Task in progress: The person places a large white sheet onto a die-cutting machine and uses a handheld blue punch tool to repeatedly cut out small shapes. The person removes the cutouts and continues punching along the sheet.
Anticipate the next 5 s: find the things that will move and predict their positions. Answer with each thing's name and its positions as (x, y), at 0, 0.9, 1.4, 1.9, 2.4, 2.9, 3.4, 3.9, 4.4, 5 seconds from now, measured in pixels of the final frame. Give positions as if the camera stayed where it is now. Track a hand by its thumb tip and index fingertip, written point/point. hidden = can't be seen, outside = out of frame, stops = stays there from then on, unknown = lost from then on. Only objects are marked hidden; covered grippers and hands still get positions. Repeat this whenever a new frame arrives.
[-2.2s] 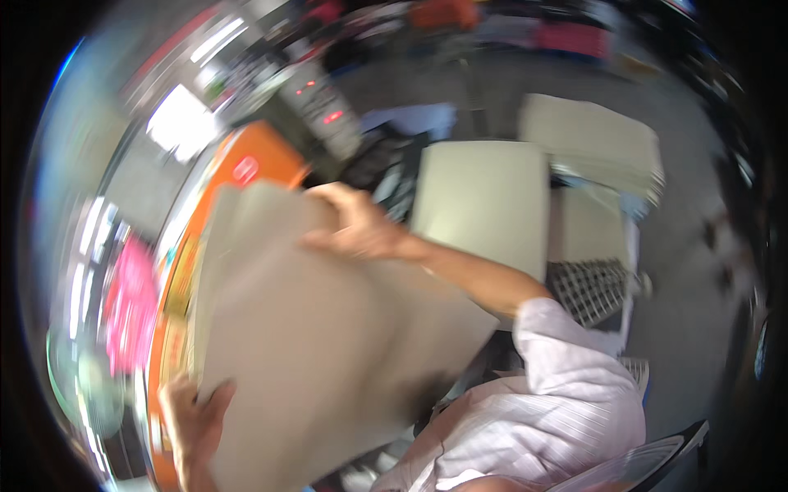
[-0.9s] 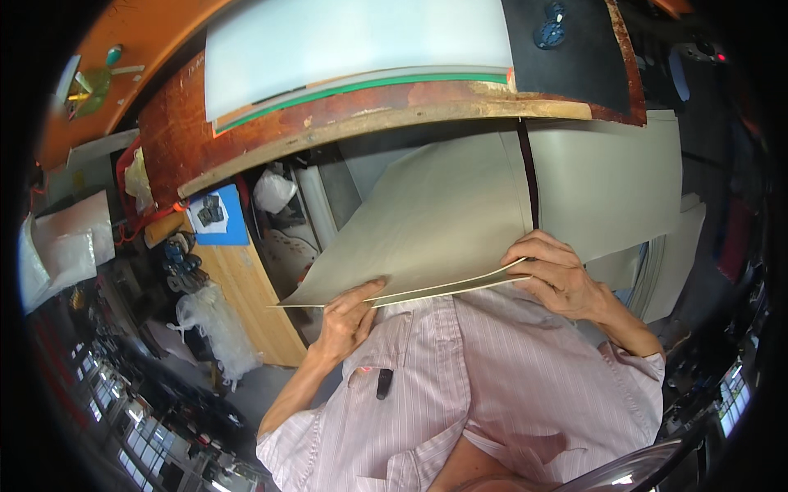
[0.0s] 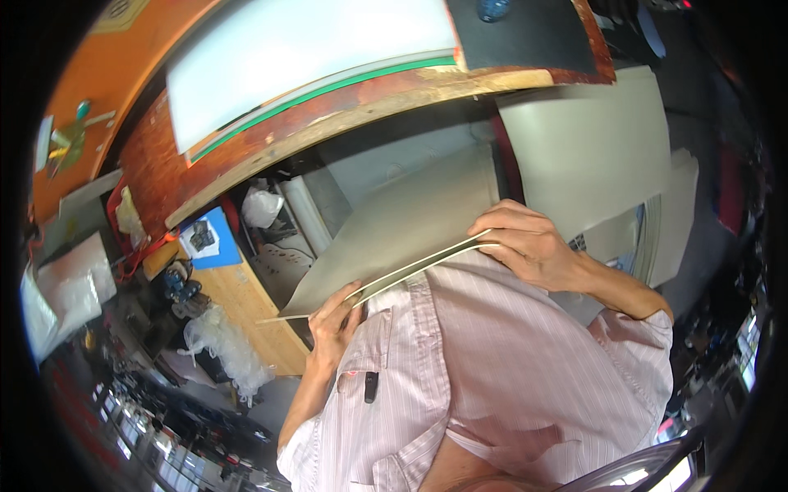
large cream-white sheets: (400, 234) (387, 220) (298, 173) (319, 71) (345, 75) (309, 85) (310, 77) (311, 78) (302, 57) (292, 46)
left hand: (358, 306)/(357, 295) (359, 248)/(357, 237) (175, 262)/(164, 223) (234, 159)/(217, 157) (279, 198)/(288, 208) (212, 163)/(209, 162) (216, 149)/(218, 149) (228, 165)/(223, 163) (187, 86)/(192, 93) (193, 126)/(198, 132)
right hand: (485, 248)/(478, 238) (488, 192)/(486, 194) (437, 159)/(432, 140) (484, 142)/(484, 135) (520, 127)/(522, 126) (477, 49)/(494, 44) (473, 44)/(484, 64) (475, 67)/(472, 74) outside (437, 16)/(455, 28)

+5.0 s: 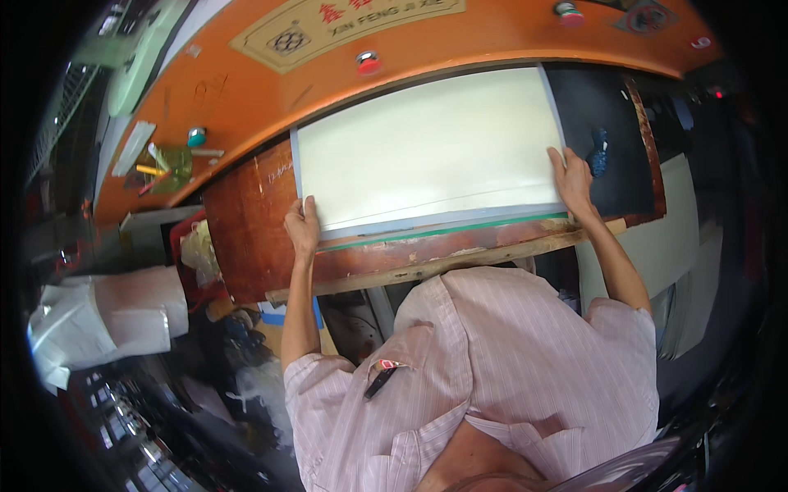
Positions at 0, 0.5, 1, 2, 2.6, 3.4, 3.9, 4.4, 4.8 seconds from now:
left hand: (309, 195)/(311, 200) (312, 243)/(300, 231) (323, 248)/(309, 233) (318, 262)/(303, 250) (315, 235)/(300, 227) (317, 235)/(303, 230) (308, 228)/(300, 230) (337, 247)/(308, 220) (340, 246)/(311, 218)
right hand: (551, 147)/(559, 156) (557, 168)/(573, 159) (560, 157)/(577, 148) (550, 179)/(564, 168) (553, 160)/(559, 169) (556, 175)/(562, 188) (554, 187)/(561, 192) (558, 175)/(565, 184) (554, 149)/(563, 146)

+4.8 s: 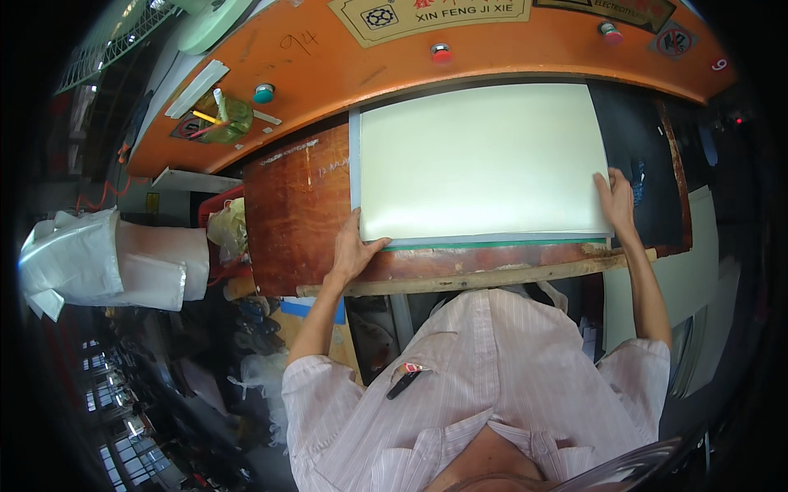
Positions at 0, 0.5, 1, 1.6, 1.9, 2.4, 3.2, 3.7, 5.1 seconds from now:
large cream-white sheets: (483, 162) (485, 165) (485, 167) (485, 166) (483, 167) (477, 163) (501, 164) stops
left hand: (385, 239)/(360, 207) (390, 240)/(364, 208) (391, 241)/(366, 211) (374, 214)/(369, 220) (372, 215)/(369, 223) (364, 210)/(360, 219) (353, 214)/(347, 218) (352, 213)/(345, 216) (348, 218)/(343, 220)
right hand: (599, 173)/(606, 172) (593, 101)/(593, 105) (590, 95)/(590, 104) (603, 160)/(609, 176) (603, 172)/(607, 180) (594, 167)/(604, 177) (598, 206)/(599, 205) (595, 212)/(600, 210) (615, 206)/(627, 202)

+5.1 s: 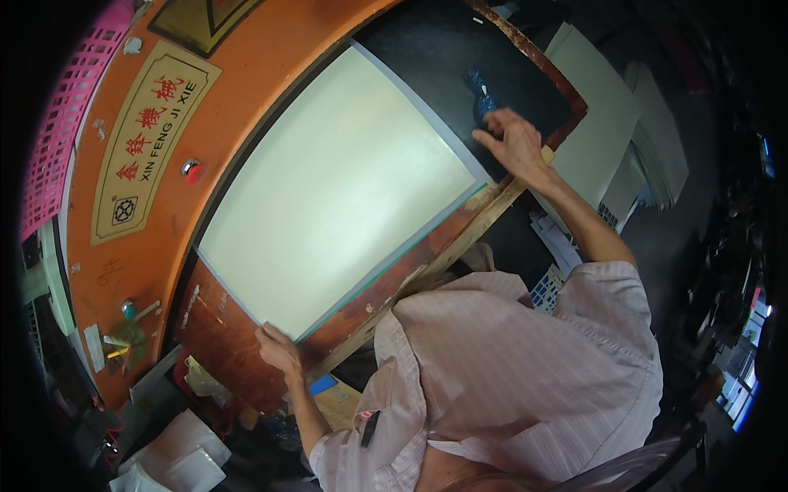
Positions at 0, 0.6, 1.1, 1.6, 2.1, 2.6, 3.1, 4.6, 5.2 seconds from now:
large cream-white sheets: (335, 191) (326, 191) (299, 278) stops
blue cutting die: (481, 98) (485, 100) (281, 283) (247, 338) (239, 342) (228, 336) (212, 357) (212, 357) (251, 363)
wooden sliding table with cutting mat: (394, 276) (394, 276) (394, 276) (394, 276) (394, 276) (356, 271) (317, 247) (309, 324) (313, 375)
left hand: (265, 324)/(265, 326) (277, 334)/(277, 337) (281, 330)/(280, 329) (286, 327)/(287, 328) (287, 337)/(288, 336) (293, 329)/(292, 327) (257, 299)/(257, 295) (240, 309)/(222, 294) (283, 328)/(263, 310)
right hand: (476, 138)/(487, 121) (484, 121)/(497, 88) (330, 281)/(312, 243) (293, 325)/(274, 300) (299, 327)/(274, 299) (276, 315)/(255, 282) (458, 95)/(455, 91) (279, 291)/(266, 269) (293, 334)/(285, 298)

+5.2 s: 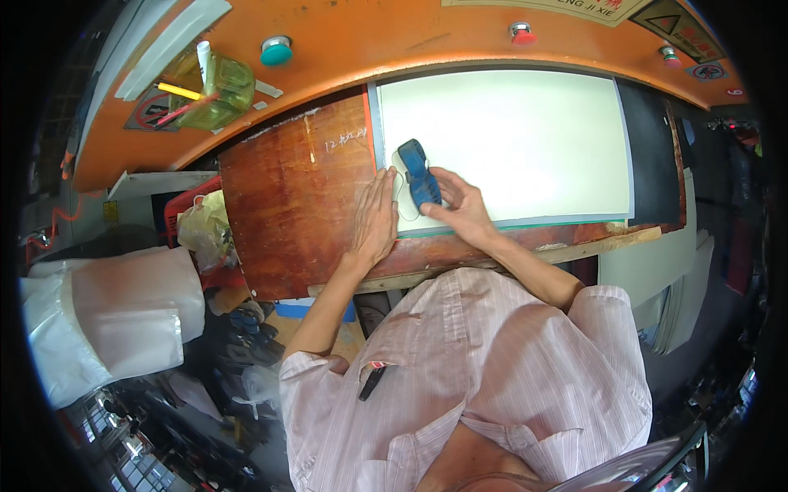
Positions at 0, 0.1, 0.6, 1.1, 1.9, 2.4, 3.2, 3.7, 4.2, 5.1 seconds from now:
blue cutting die: (419, 175) (433, 174) (460, 187) (451, 175) (453, 167) (453, 169) (426, 151) (446, 88) stops
wooden sliding table with cutting mat: (474, 247) (474, 247) (474, 247) (474, 247) (474, 247) (474, 247) (450, 236) (475, 198) (485, 119) (491, 133)
left hand: (392, 203)/(389, 169) (393, 208)/(390, 174) (430, 199)/(418, 173) (445, 191)/(439, 172) (444, 183)/(439, 165) (429, 184)/(427, 165) (404, 253)/(406, 244) (399, 206)/(400, 198) (386, 140)/(386, 136) (390, 148)/(386, 141)
right hand: (423, 205)/(430, 168) (445, 197)/(445, 167) (456, 218)/(468, 171) (455, 178)/(450, 157) (457, 172)/(461, 161) (539, 260)/(537, 247) (427, 196)/(438, 155) (508, 136)/(517, 118) (663, 68)/(658, 66) (510, 144)/(510, 140)

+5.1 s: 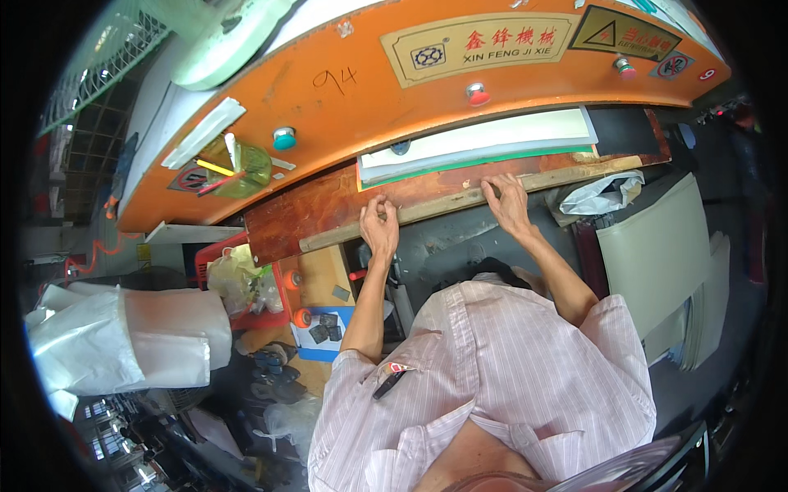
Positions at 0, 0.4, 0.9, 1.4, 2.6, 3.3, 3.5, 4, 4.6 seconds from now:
blue cutting die: (400, 148) (397, 174) (422, 171) (421, 187) (446, 192) (440, 201) (440, 199) (430, 157) hidden
wooden sliding table with cutting mat: (462, 180) (464, 231) (460, 255) (460, 255) (460, 255) (455, 256) (455, 256) (467, 204) (476, 153)
cream peanut-shaped cutout: hidden hidden (423, 192) (419, 209) (413, 205) (411, 200) (411, 200) (411, 200) hidden
left hand: (386, 202)/(382, 196) (399, 196)/(394, 170) (407, 240)/(410, 214) (417, 219)/(417, 214) (410, 213)/(401, 204) (420, 268)/(419, 260) (423, 271)/(424, 264) (408, 215)/(406, 211) (393, 175)/(392, 175)
right hand: (485, 185)/(486, 181) (413, 207)/(418, 175) (449, 223)/(452, 194) (447, 214)/(447, 195) (451, 227)/(458, 192) (441, 233)/(449, 198) (440, 229)/(448, 193) (582, 111)/(581, 111) (555, 131)/(554, 129)

